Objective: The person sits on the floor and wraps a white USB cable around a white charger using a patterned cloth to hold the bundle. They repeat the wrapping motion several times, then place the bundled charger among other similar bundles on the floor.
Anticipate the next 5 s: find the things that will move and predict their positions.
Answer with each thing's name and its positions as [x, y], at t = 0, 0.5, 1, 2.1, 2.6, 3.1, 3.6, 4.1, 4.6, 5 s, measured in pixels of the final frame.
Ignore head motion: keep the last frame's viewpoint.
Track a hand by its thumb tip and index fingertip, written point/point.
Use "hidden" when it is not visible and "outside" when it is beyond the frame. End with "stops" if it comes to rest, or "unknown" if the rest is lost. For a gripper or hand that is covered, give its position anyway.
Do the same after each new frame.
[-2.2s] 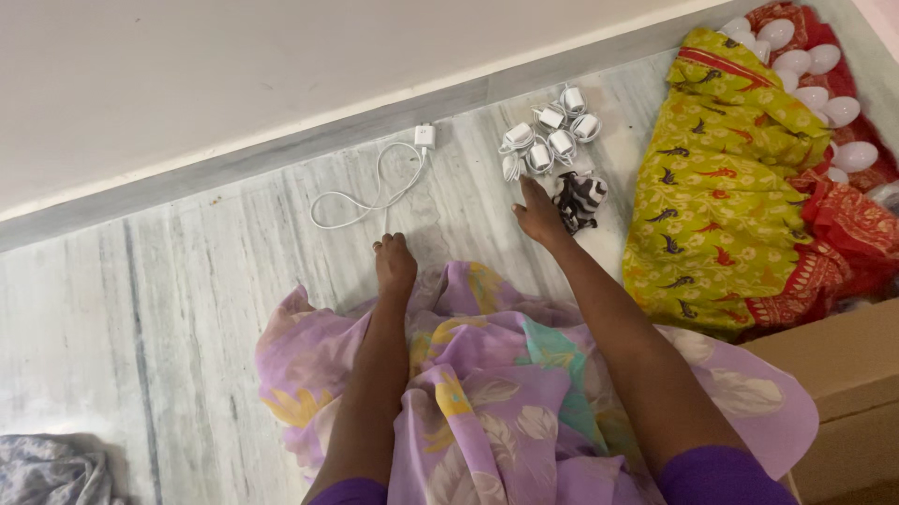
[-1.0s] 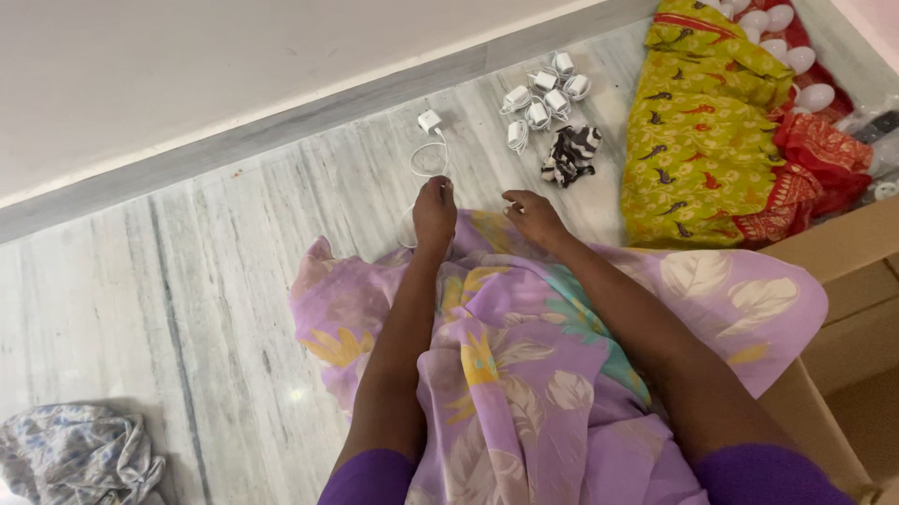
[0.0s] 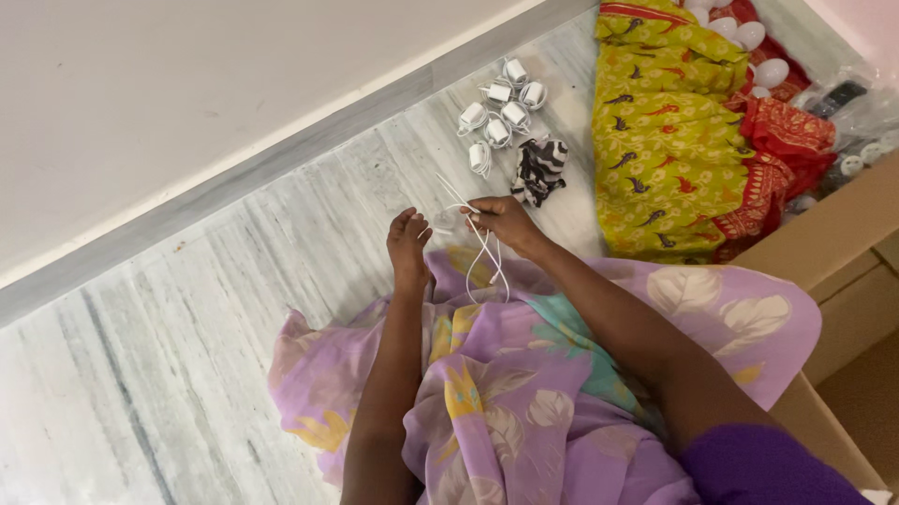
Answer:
white charger with USB cable: [445, 222] [447, 232] [435, 233] [423, 237] [438, 242] [453, 251] [462, 260] [438, 252] stops
left hand: [417, 215]/[416, 208] [448, 225]/[450, 215] [427, 213]/[435, 212] [415, 213]/[421, 212] [438, 223]/[433, 200] [457, 238]/[459, 205] [464, 238]/[461, 200] [437, 227]/[435, 202] stops
right hand: [471, 217]/[462, 210] [471, 203]/[458, 197] [491, 173]/[480, 171] [484, 189]/[479, 181] [473, 199]/[467, 187] [470, 203]/[466, 197] [468, 202]/[470, 197] [474, 203]/[471, 190] [491, 185]/[489, 179] [477, 198]/[472, 193]

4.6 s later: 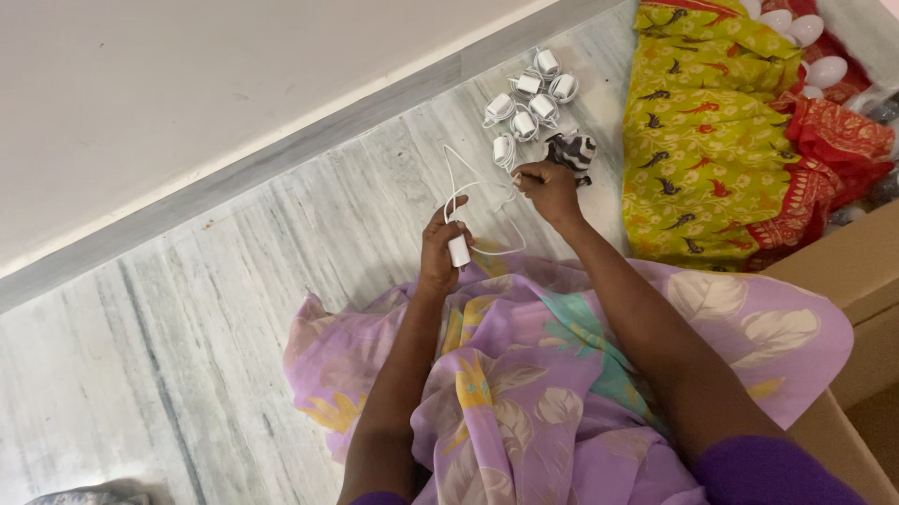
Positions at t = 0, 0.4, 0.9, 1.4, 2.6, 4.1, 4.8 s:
white charger with USB cable: [458, 251] [457, 247] [454, 243] [452, 242] [402, 224] [446, 244] [333, 236]
left hand: [460, 226]/[464, 199] [456, 222]/[458, 197] [451, 218]/[454, 198] [449, 218]/[451, 199] [380, 208]/[389, 207] [444, 214]/[452, 204] [300, 232]/[309, 215]
right hand: [518, 180]/[515, 174] [502, 193]/[497, 188] [499, 185]/[484, 189] [488, 197]/[486, 195] [568, 151]/[566, 139] [490, 204]/[485, 195] [527, 244]/[520, 242]

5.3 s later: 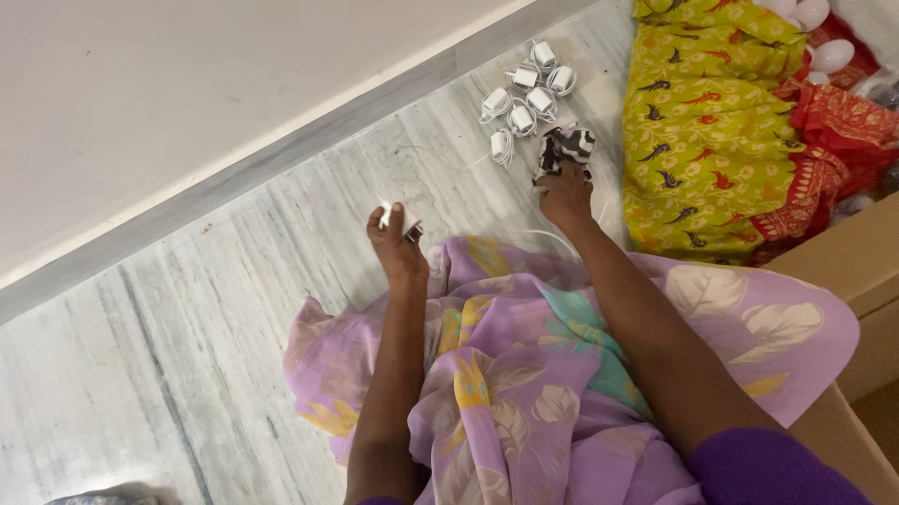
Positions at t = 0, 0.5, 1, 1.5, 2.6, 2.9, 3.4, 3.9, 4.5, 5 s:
white charger with USB cable: [398, 219] [446, 223] [437, 242] [462, 251] [495, 233] [505, 244] [514, 249] [520, 242] [519, 242] [527, 260]
black and white patterned cloth: [565, 151] [548, 155] [449, 217] [471, 230] [493, 225] [526, 249] [537, 256] [545, 250] [537, 269] [540, 302]
left hand: [395, 208]/[380, 207] [436, 213]/[435, 198] [432, 225]/[448, 210] [455, 237]/[476, 221] [531, 305]/[529, 270] [495, 373]/[483, 331] [420, 438]/[400, 402] [421, 440]/[406, 415] [445, 384]/[438, 366] [523, 309]/[537, 265]
right hand: [544, 196]/[540, 185] [546, 157]/[550, 154] [447, 242]/[442, 210] [465, 233]/[468, 211] [493, 207]/[491, 199] [498, 218]/[494, 213] [507, 225]/[504, 220] [514, 222]/[512, 216] [528, 210]/[515, 213] [527, 223]/[509, 226]

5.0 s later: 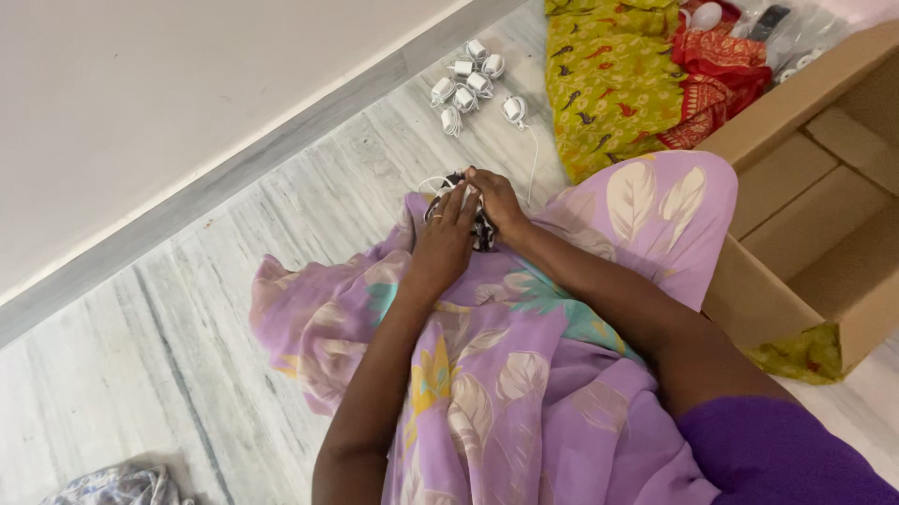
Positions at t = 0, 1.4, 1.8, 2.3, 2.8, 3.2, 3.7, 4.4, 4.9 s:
white charger with USB cable: [472, 201] [418, 174] [412, 176] [414, 167] [411, 158] [405, 163] [397, 156] stops
black and white patterned cloth: [475, 217] [424, 168] [413, 166] [420, 169] [422, 141] [395, 110] [393, 115] [402, 126] [433, 134]
left hand: [469, 238]/[473, 192] [399, 163]/[413, 160] [397, 163]/[407, 162] [391, 141]/[395, 145] [422, 150]/[409, 133] [416, 163]/[404, 140] [408, 149]/[381, 126] [409, 167]/[381, 118] [411, 168]/[382, 119]
right hand: [472, 174]/[460, 182] [410, 140]/[415, 147] [409, 150]/[404, 149] [420, 142]/[411, 152] [417, 125]/[418, 130] [402, 140]/[393, 131] [405, 143]/[398, 138] [411, 151]/[400, 147] [427, 125]/[419, 117]

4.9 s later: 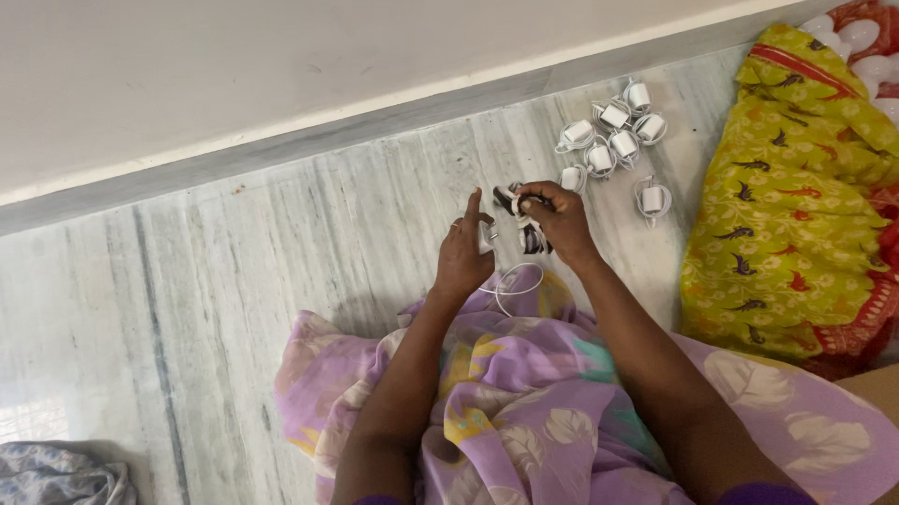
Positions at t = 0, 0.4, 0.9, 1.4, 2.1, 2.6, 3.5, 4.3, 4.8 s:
white charger with USB cable: [485, 237] [489, 247] [456, 226] [425, 231] [305, 273] [311, 262] [487, 267] [486, 256] [433, 239]
black and white patterned cloth: [525, 222] [500, 233] [488, 257] [467, 259] [548, 286] [596, 233] [557, 218] [524, 292] [550, 251]
left hand: [486, 251]/[476, 190] [490, 259]/[480, 190] [479, 226]/[460, 200] [429, 208]/[428, 211] [268, 268]/[277, 262] [285, 245]/[288, 241] [492, 244]/[485, 241] [506, 250]/[498, 244] [456, 230]/[447, 225]
right hand: [522, 208]/[516, 194] [503, 238]/[494, 224] [491, 223]/[477, 211] [465, 258]/[472, 249] [556, 293]/[561, 273] [602, 242]/[613, 228] [574, 211]/[575, 199] [512, 261]/[504, 261] [546, 232]/[544, 228]

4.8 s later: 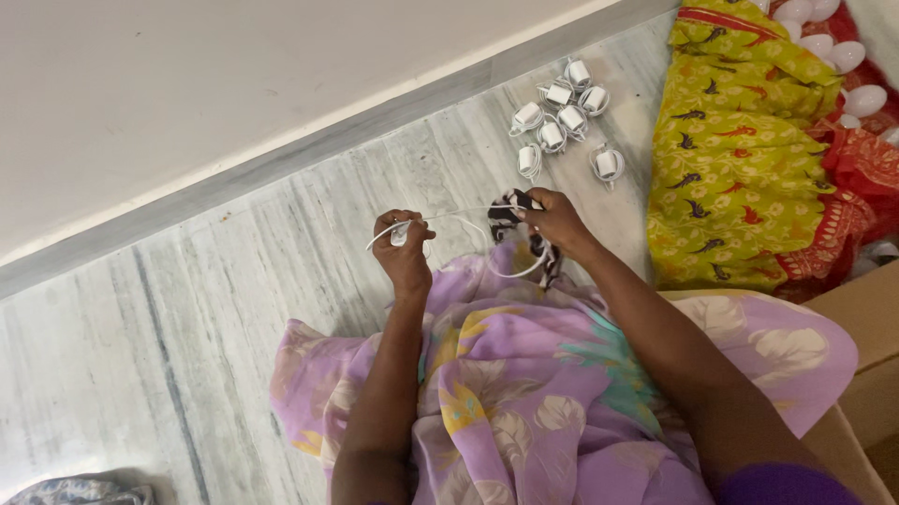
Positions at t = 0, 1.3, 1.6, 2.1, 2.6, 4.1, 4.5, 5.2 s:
white charger with USB cable: [400, 234] [388, 249] [294, 251] [464, 251] [463, 256] [464, 284] [448, 252] [458, 253]
black and white patterned cloth: [523, 231] [518, 259] [541, 227] [524, 243] [515, 273] [456, 248] [512, 208] [520, 240]
left hand: [421, 223]/[411, 218] [381, 225]/[369, 221] [278, 235]/[266, 238] [461, 224]/[466, 220] [462, 229]/[466, 233] [477, 269]/[482, 264] [455, 230]/[452, 228] [468, 233]/[467, 211]
right hand: [515, 213]/[513, 209] [496, 239]/[508, 231] [534, 211]/[531, 209] [512, 207]/[502, 203] [484, 247]/[494, 248] [494, 256]/[469, 235] [536, 191]/[536, 167] [526, 203]/[517, 189]

